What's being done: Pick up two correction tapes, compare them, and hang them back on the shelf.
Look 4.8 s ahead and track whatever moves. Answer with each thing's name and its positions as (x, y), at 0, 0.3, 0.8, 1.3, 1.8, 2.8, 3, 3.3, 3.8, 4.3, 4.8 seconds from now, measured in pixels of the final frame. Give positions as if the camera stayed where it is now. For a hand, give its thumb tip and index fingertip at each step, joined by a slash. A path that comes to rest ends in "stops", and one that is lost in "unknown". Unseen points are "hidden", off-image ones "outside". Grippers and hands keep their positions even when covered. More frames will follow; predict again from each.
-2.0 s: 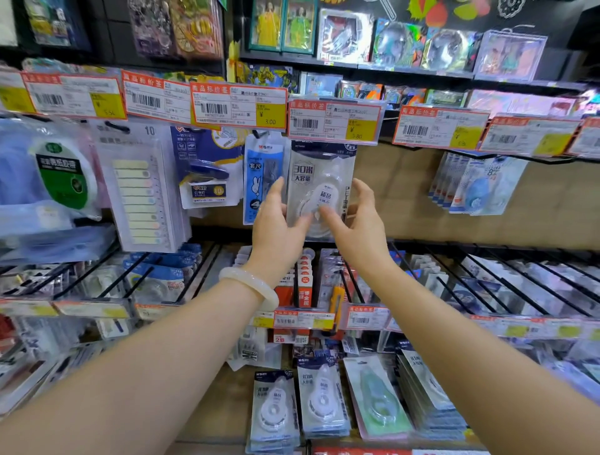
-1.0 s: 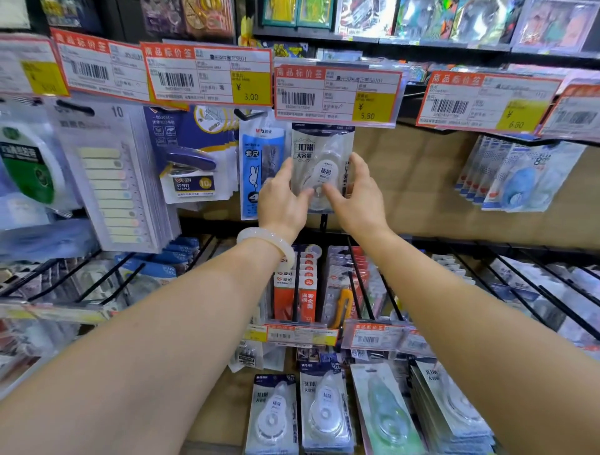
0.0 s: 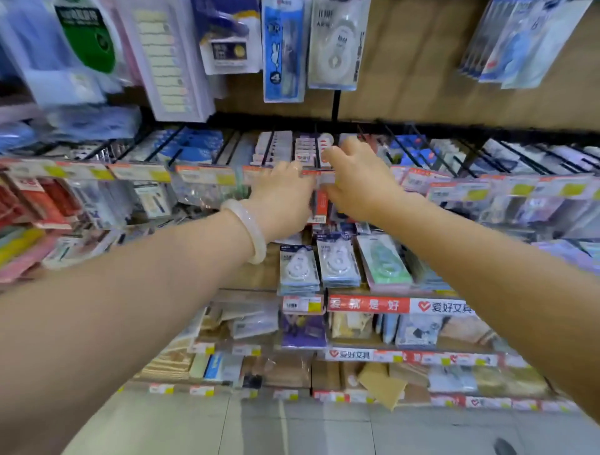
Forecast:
white correction tape pack: (337, 257) (337, 257) (337, 257) (335, 253) (335, 249) (320, 249) (317, 216) (331, 145) (361, 57) (359, 30) (347, 35)
white correction tape pack: (298, 265) (298, 265) (298, 265) (300, 260) (297, 258) (273, 269) (264, 233) (258, 159) (277, 98) (283, 69) (275, 71)
left hand: (308, 201)/(307, 179) (295, 253)/(294, 238) (297, 278)/(288, 265) (316, 267)/(292, 270) (306, 270)/(291, 272) (282, 299)/(264, 251) (278, 267)/(250, 221) (281, 191)/(236, 147) (295, 124)/(251, 85) (302, 96)/(258, 56) (293, 93)/(250, 56)
right hand: (326, 178)/(329, 157) (331, 253)/(336, 235) (332, 268)/(346, 252) (322, 256)/(354, 248) (321, 258)/(351, 251) (307, 273)/(328, 245) (295, 240)/(329, 207) (308, 173)/(345, 138) (327, 83)/(390, 43) (325, 53)/(394, 8) (317, 52)/(383, 15)

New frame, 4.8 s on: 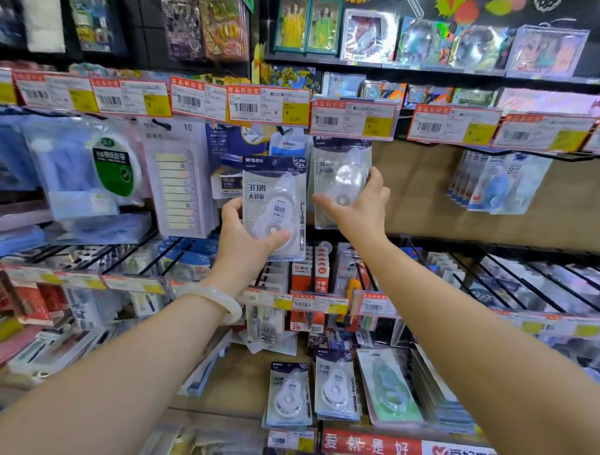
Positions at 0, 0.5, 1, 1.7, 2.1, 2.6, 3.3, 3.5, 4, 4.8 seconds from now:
white correction tape pack: (340, 182) (338, 177) (347, 166) hidden hidden hidden hidden hidden hidden hidden
white correction tape pack: (274, 208) (280, 209) (312, 213) (341, 186) (341, 185) (340, 185) (337, 177) (337, 177) stops
left hand: (289, 228)/(252, 194) (292, 231)/(259, 198) (329, 237)/(289, 200) (340, 201)/(318, 168) (342, 202)/(305, 163) (342, 202)/(312, 176) (331, 196)/(316, 180) (326, 201)/(309, 186) (319, 262)/(316, 232) (292, 396)/(291, 368)
right hand: (314, 192)/(373, 164) (313, 191)/(368, 163) (318, 217)/(330, 228) (348, 183)/(356, 180) (345, 187)/(351, 183) (343, 188)/(346, 189) (344, 178)/(360, 179) (341, 178)/(359, 179) (326, 276)/(339, 252) (319, 396)/(328, 379)

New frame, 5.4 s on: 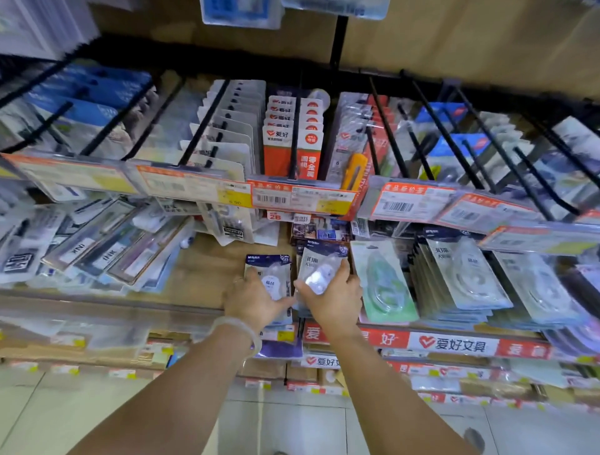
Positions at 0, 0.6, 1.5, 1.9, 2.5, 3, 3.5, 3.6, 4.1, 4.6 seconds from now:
white correction tape pack: (321, 272) (321, 273) (292, 337) (256, 366) outside outside outside outside outside outside
white correction tape pack: (270, 283) (260, 286) (218, 338) (150, 319) outside outside outside outside outside outside
left hand: (297, 295)/(251, 273) (276, 297)/(240, 282) (254, 375)/(202, 314) (222, 375)/(122, 283) (245, 130)/outside outside outside outside outside (289, 51)/outside
right hand: (296, 280)/(346, 259) (303, 290)/(348, 260) (245, 373)/(323, 302) (209, 389)/(306, 299) (246, 125)/outside outside outside outside outside outside

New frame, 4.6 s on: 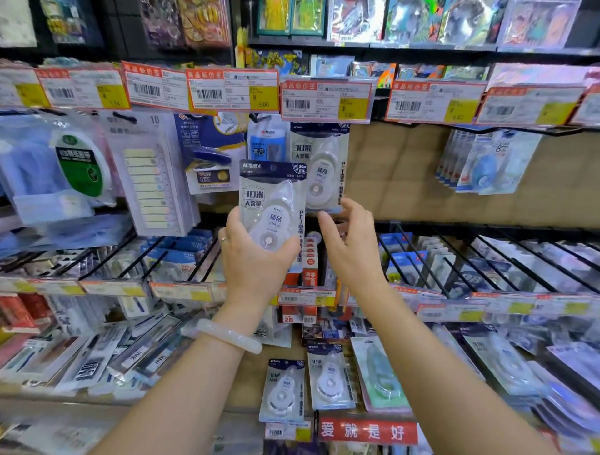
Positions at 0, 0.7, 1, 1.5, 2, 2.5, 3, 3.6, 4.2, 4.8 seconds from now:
white correction tape pack: (272, 215) (312, 189) (320, 174) (322, 172) (324, 173) (320, 173) (319, 166) (317, 181) stops
left hand: (296, 235)/(243, 202) (310, 212)/(285, 178) (317, 189)/(289, 156) (320, 192)/(281, 157) (321, 194)/(280, 160) (318, 192)/(279, 161) (317, 187)/(285, 158) (308, 242)/(287, 208) (263, 391)/(266, 358) (285, 405)/(275, 373)
right hand: (320, 212)/(340, 193) (328, 213)/(343, 186) (336, 189)/(354, 161) (336, 193)/(352, 164) (338, 195)/(355, 165) (336, 192)/(350, 165) (329, 186)/(345, 161) (322, 239)/(333, 211) (298, 399)/(301, 374) (317, 392)/(332, 367)

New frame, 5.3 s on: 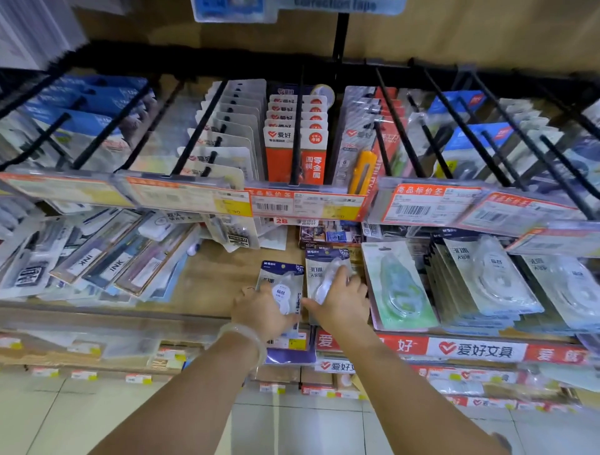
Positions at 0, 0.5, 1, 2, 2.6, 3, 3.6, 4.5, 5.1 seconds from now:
white correction tape pack: (327, 279) (313, 288) (294, 375) hidden hidden hidden outside outside outside
white correction tape pack: (280, 293) (259, 295) (230, 363) hidden outside outside outside outside outside
left hand: (303, 314)/(269, 291) (284, 322)/(254, 308) (266, 397)/(225, 340) (217, 285)/outside (221, 42)/outside outside (224, 31)/outside (224, 22)/outside (229, 9)/outside
right hand: (302, 297)/(344, 265) (287, 308)/(337, 268) (266, 395)/(328, 327) (203, 302)/(484, 87) outside unknown

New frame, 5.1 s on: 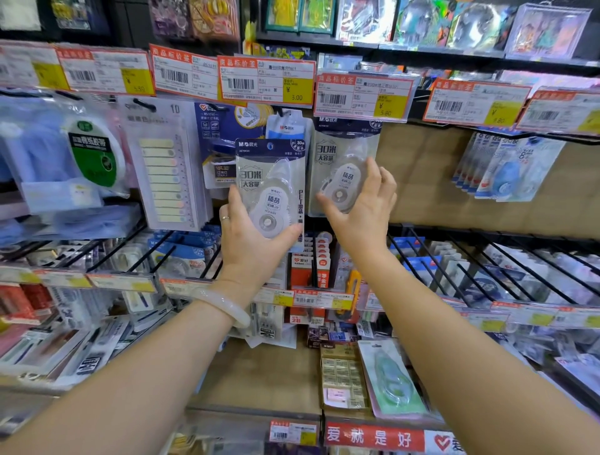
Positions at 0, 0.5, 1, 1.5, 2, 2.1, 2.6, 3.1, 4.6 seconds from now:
white correction tape pack: (343, 169) (350, 146) hidden hidden hidden hidden hidden hidden hidden
white correction tape pack: (271, 194) (316, 206) (348, 173) stops
left hand: (300, 223)/(232, 180) (337, 250)/(278, 190) (346, 195)/(305, 145) (349, 195)/(306, 153) (341, 201)/(310, 164) (339, 206)/(312, 170) (337, 247)/(293, 204) (360, 375)/(354, 342) (411, 390)/(364, 354)
right hand: (318, 192)/(367, 156) (322, 227)/(352, 192) (359, 181)/(384, 145) (363, 183)/(381, 153) (356, 183)/(378, 159) (356, 184)/(377, 160) (361, 228)/(385, 201) (378, 385)/(381, 360) (440, 392)/(437, 374)

